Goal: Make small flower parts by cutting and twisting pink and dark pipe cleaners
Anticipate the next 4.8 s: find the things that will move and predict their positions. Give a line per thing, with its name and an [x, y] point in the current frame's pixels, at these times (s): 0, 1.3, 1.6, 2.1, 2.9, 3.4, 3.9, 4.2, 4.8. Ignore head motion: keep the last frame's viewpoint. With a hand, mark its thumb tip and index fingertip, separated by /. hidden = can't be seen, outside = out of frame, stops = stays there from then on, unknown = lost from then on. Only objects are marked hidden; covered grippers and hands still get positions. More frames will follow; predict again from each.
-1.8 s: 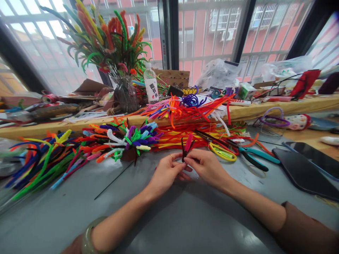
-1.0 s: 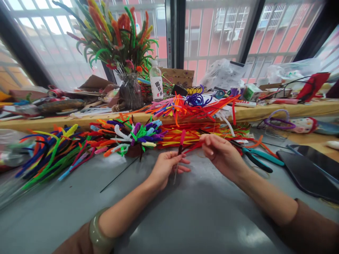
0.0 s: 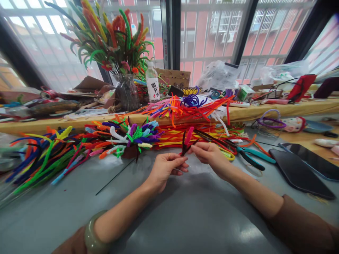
pink and dark pipe cleaner flower on a wire stem: [186, 146] [191, 148] [190, 144] [176, 151] [174, 149] stops
left hand: [187, 157]/[187, 160] [186, 160]/[187, 165] [181, 152]/[186, 152] [176, 147]/[179, 148] [181, 153]/[180, 151] stops
right hand: [193, 144]/[191, 152] [187, 154]/[182, 158] [188, 148]/[185, 158] [184, 156]/[185, 164] [184, 158]/[184, 163] [184, 157]/[187, 166] [186, 157]/[188, 164] [184, 158]/[181, 159] [181, 161]/[180, 164]

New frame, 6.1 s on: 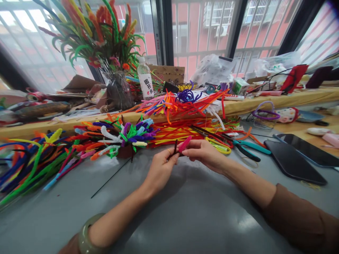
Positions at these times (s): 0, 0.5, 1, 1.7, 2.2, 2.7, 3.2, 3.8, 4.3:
pink and dark pipe cleaner flower on a wire stem: [179, 150] [181, 153] [179, 153] [180, 154] [181, 154] [182, 151] [184, 152] [181, 145] [192, 141]
left hand: [180, 154]/[183, 157] [184, 155]/[182, 162] [182, 155]/[180, 164] [183, 155]/[180, 163] [184, 155]/[182, 163] [185, 157]/[186, 162] [187, 162]/[189, 166] [184, 157]/[186, 160] [177, 168]/[179, 173]
right hand: [184, 152]/[179, 149] [184, 151]/[183, 151] [186, 143]/[183, 146] [190, 138]/[184, 141] [191, 137]/[186, 139] [183, 151]/[182, 151] [195, 133]/[189, 137] [190, 139]/[184, 147] [188, 146]/[189, 151]

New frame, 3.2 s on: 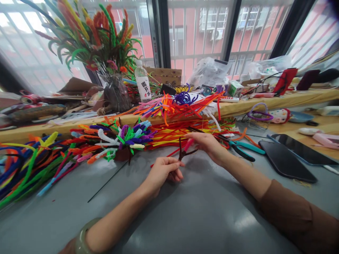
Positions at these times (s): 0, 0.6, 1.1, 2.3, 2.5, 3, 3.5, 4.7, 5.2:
pink and dark pipe cleaner flower on a wire stem: [182, 153] [178, 146] [190, 142] [133, 168] stops
long pink pipe cleaner: [172, 154] [172, 154] [172, 154] [172, 154] [167, 156] [165, 144] [164, 133] [190, 152] [193, 166]
left hand: [184, 164]/[186, 167] [181, 158]/[184, 161] [174, 170]/[177, 174] [172, 177]/[170, 166] [188, 164]/[179, 151] [186, 155]/[184, 146] [176, 142]/[180, 142] [193, 153]/[192, 156] [190, 156]/[191, 151]
right hand: [192, 135]/[186, 138] [186, 141]/[181, 148] [185, 148]/[186, 152] [187, 150]/[184, 148] [187, 152]/[184, 146] [175, 125]/[175, 127] [166, 120]/[169, 122] [199, 137]/[198, 135] [189, 147]/[189, 150]

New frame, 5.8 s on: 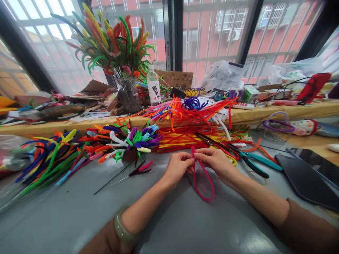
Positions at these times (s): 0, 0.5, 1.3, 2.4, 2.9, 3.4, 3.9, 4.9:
long pink pipe cleaner: [202, 176] [206, 180] [204, 180] [198, 177] [187, 150] [191, 155] [185, 175] [187, 174]
left hand: [197, 159]/[196, 162] [196, 153]/[195, 152] [198, 153]/[197, 153] [195, 151]/[194, 152] [178, 139]/[176, 138] [179, 141]/[173, 126] [198, 170]/[195, 170] [201, 171]/[195, 169]
right hand: [195, 154]/[193, 155] [194, 156]/[193, 159] [194, 157]/[194, 159] [193, 157]/[190, 162] [196, 154]/[198, 164] [209, 156]/[215, 165] [243, 161]/[236, 163] [314, 169]/[320, 159]

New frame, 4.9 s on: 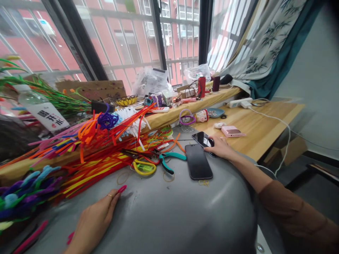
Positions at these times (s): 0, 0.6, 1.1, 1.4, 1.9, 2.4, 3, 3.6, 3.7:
long pink pipe cleaner: [100, 211] [99, 212] [98, 212] [98, 212] [98, 212] [95, 212] [82, 214] [94, 211] [94, 210]
left hand: [117, 197]/[119, 194] [117, 196]/[119, 194] [117, 196]/[120, 191] [117, 196]/[121, 192] [117, 196]/[121, 192] [112, 196]/[117, 199] [101, 199]/[104, 208] [107, 203]/[110, 209] [107, 203]/[111, 208]
right hand: [204, 147]/[208, 138] [204, 147]/[208, 137] [218, 138]/[216, 128] [210, 140]/[207, 133] [219, 135]/[218, 125] [128, 181]/[128, 173] [115, 171]/[115, 169] [224, 151]/[221, 144] [224, 151]/[220, 145]

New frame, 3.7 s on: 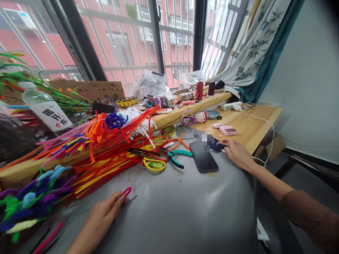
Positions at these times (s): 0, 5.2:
long pink pipe cleaner: [113, 205] [102, 218]

